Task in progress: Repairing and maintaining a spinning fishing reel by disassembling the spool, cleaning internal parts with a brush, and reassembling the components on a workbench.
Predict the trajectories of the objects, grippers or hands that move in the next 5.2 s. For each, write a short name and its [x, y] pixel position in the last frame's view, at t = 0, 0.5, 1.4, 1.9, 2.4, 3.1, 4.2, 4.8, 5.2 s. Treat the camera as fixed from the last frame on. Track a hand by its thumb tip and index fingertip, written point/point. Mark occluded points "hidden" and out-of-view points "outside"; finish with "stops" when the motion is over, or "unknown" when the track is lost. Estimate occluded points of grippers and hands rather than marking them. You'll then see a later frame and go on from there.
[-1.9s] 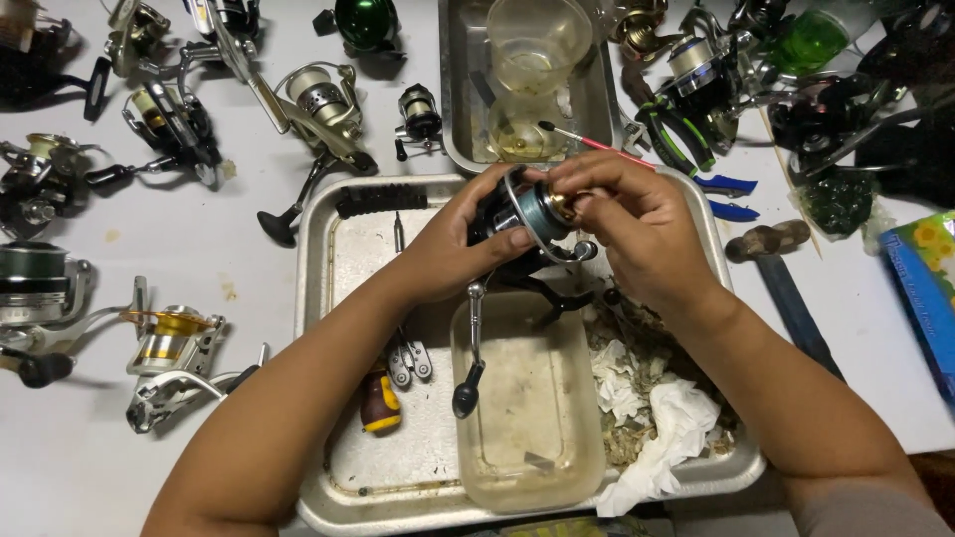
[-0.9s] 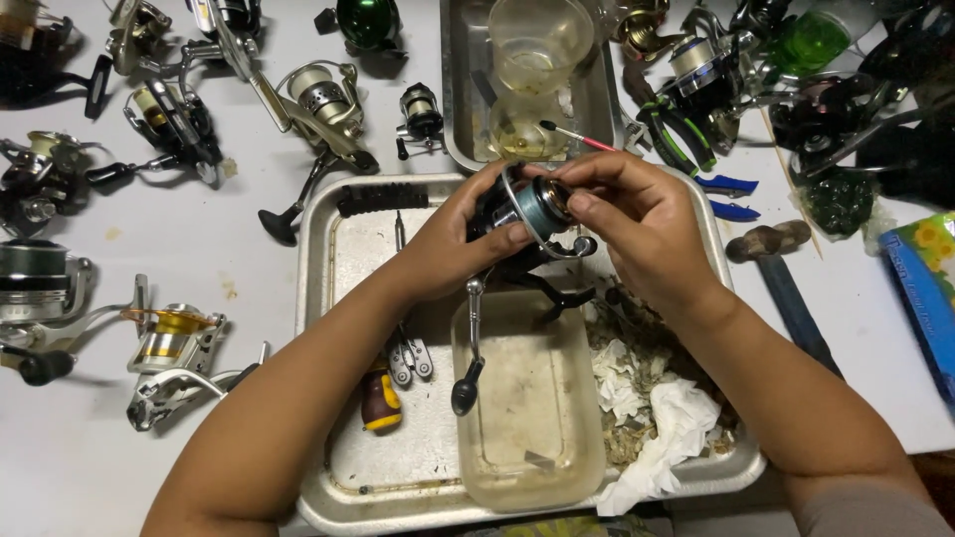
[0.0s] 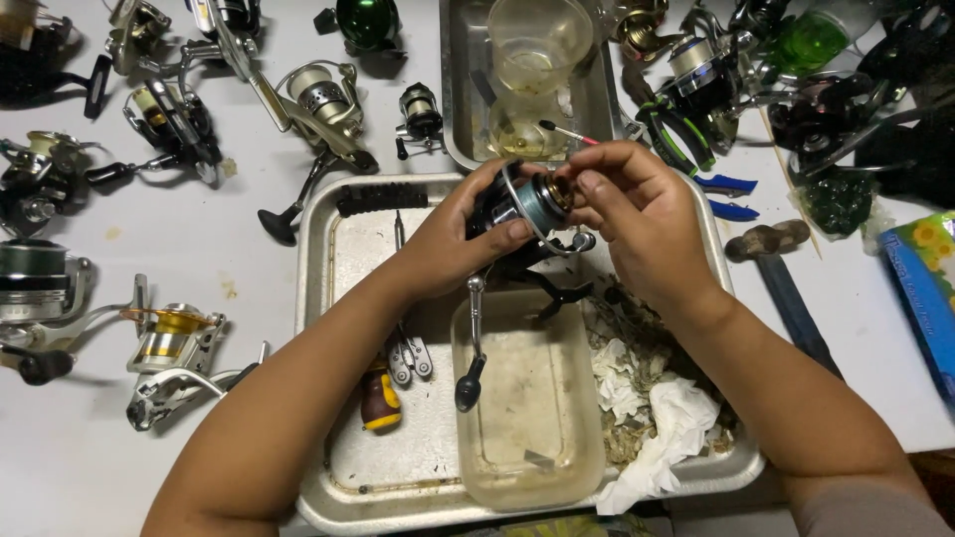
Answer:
black spinning reel with blue line: [510, 219] [513, 218] [516, 216] [540, 154] [504, 180] stops
black and gold drag knob: [561, 192] [565, 193] [564, 190] [596, 131] [555, 155] [560, 160] [560, 169] stops
left hand: [518, 230]/[523, 170] [518, 230]/[522, 174] [533, 229]/[532, 166] [574, 177]/[574, 99] [529, 202]/[526, 132] [536, 200]/[534, 130] [541, 210]/[541, 135] stops
right hand: [580, 180]/[573, 162] [576, 188]/[576, 177] [576, 184]/[573, 165] [612, 133]/[608, 124] [562, 165]/[553, 133] [562, 173]/[552, 135] [561, 173]/[550, 144] [565, 179]/[553, 145] [568, 183]/[552, 150]

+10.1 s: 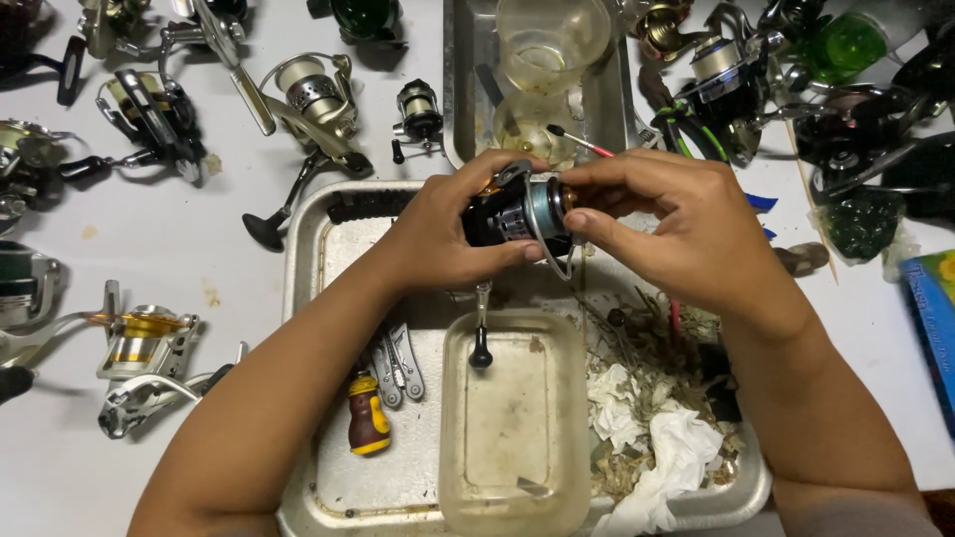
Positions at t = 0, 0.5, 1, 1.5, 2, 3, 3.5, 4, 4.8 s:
black spinning reel with blue line: [504, 215] [503, 214] [505, 215] [505, 216] [504, 216] [501, 219] [509, 225] [517, 201] [506, 368]
black and gold drag knob: [569, 200] [569, 194] [577, 201] [571, 201] [605, 174] [597, 179] [599, 182] [665, 140] [640, 212]
left hand: [540, 254]/[545, 168] [538, 254]/[542, 164] [541, 255]/[544, 164] [541, 256]/[545, 168] [534, 256]/[537, 163] [530, 256]/[533, 168] [534, 275]/[550, 180] [533, 256]/[534, 166] [509, 446]/[514, 350]
right hand: [570, 221]/[563, 177] [565, 221]/[565, 171] [569, 230]/[564, 157] [591, 224]/[568, 201] [623, 184]/[609, 148] [614, 196]/[590, 151] [609, 208]/[585, 153] [673, 175]/[655, 97] [582, 229]/[560, 201]

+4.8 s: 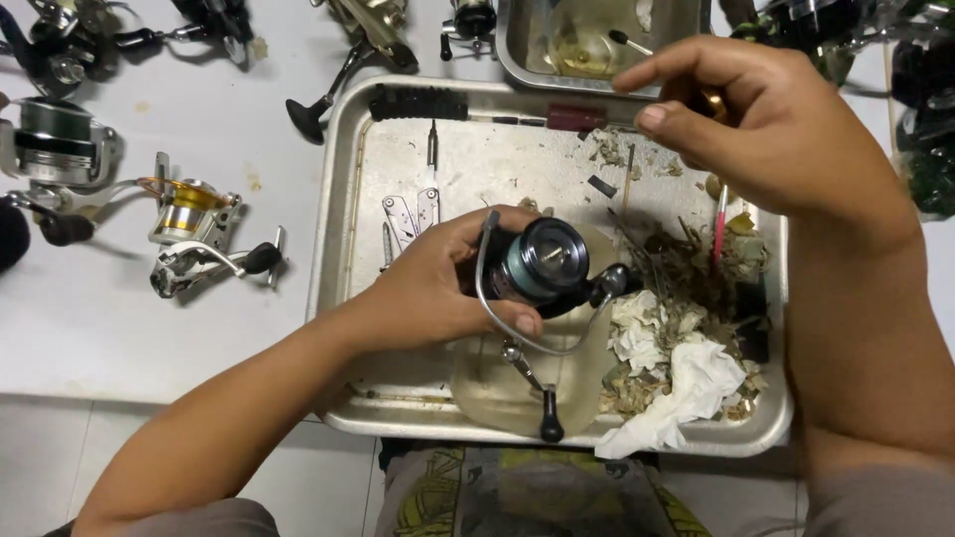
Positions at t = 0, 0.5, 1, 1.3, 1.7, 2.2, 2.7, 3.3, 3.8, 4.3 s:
black spinning reel with blue line: [537, 273] [516, 233] [577, 270] [579, 270] [570, 267] [554, 264] [553, 274] stops
black and gold drag knob: [710, 101] hidden hidden hidden [618, 177] [686, 64] [666, 26] [598, 51] [592, 47] [587, 47]
left hand: [537, 326]/[551, 242] [535, 277]/[564, 193] [604, 318]/[628, 245] [603, 308]/[628, 236] [596, 297]/[618, 225] [583, 287]/[612, 188] [630, 11]/outside [605, 53]/[618, 36] [595, 52]/[608, 29] [590, 59]/[603, 29]
right hand: [642, 118]/[621, 90] [579, 255]/[590, 235] [598, 228]/[579, 216] [574, 212]/[577, 210] [592, 212]/[579, 201] [650, 86]/[652, 59] [654, 52]/outside [721, 42]/outside [742, 204]/[733, 169] [680, 288]/[701, 302]

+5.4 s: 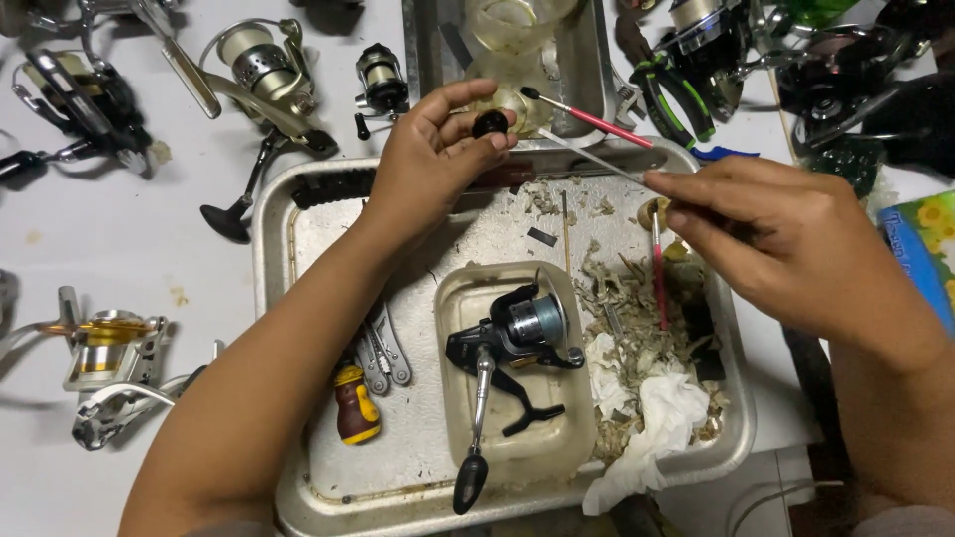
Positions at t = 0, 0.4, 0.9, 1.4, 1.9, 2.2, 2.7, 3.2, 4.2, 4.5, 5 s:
black and gold drag knob: [491, 127] [494, 129] [499, 135] [521, 148] [522, 149] [512, 145] [511, 160] [515, 179] [487, 190] [476, 200] [466, 202]
thin metal screwdriver: [627, 175] [602, 171] [600, 177] [610, 194] [601, 192] [609, 180] [613, 171] [611, 178] [566, 186] [550, 190] [533, 198]
left hand: [504, 146]/[491, 95] [510, 148]/[505, 108] [517, 157]/[511, 99] [511, 182]/[531, 112] [511, 186]/[531, 113] [513, 176]/[524, 108] [513, 196]/[525, 141] [519, 211]/[529, 159] [495, 224]/[500, 184] [478, 231]/[483, 192] [463, 230]/[472, 200]
right hand: [674, 226]/[645, 181] [638, 213]/[623, 180] [643, 218]/[620, 178] [650, 230]/[616, 190] [642, 236]/[616, 192] [651, 209]/[634, 186] [654, 180]/[643, 173] [638, 179]/[637, 174] [592, 193]/[580, 175] [574, 200]/[569, 184] [552, 206]/[546, 193]

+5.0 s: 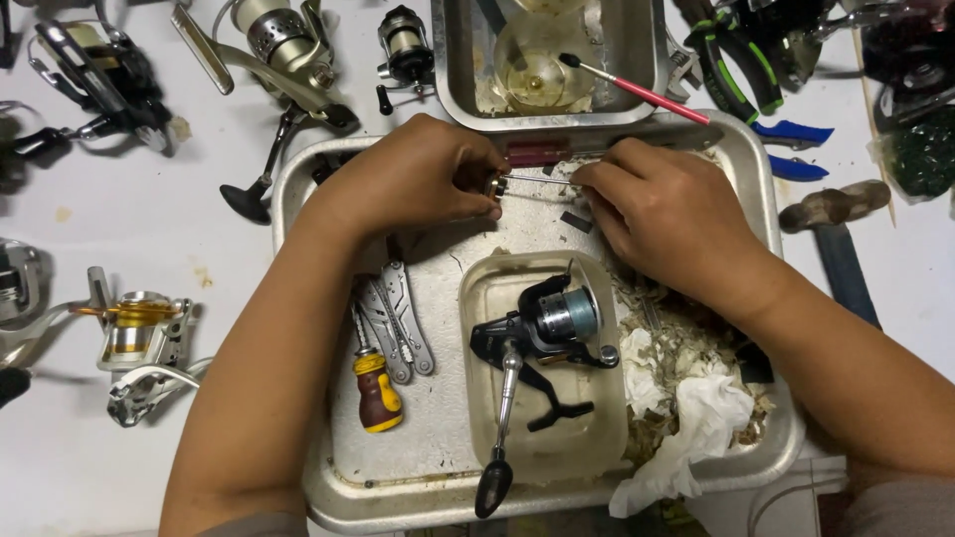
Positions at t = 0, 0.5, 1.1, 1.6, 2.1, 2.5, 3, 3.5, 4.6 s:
black and gold drag knob: [495, 185] [490, 190] [493, 180] [497, 180] [501, 177] [503, 176] [504, 172] [516, 171] [517, 150]
thin metal screwdriver: [570, 182] [565, 185] [564, 199] [566, 198] [570, 196] [572, 195] [573, 191] [587, 193] [593, 166]
left hand: [492, 216]/[502, 183] [484, 223]/[496, 183] [491, 212]/[496, 174] [497, 212]/[501, 175] [503, 211]/[520, 167] [504, 210]/[519, 168] [510, 207]/[522, 164] [526, 208]/[546, 150] [535, 186]/[540, 145]
right hand: [591, 191]/[584, 176] [584, 193]/[579, 181] [586, 210]/[577, 196] [586, 211]/[576, 195] [588, 209]/[579, 191] [594, 206]/[582, 192] [594, 202]/[585, 189] [599, 198]/[582, 194] [618, 164]/[598, 160]

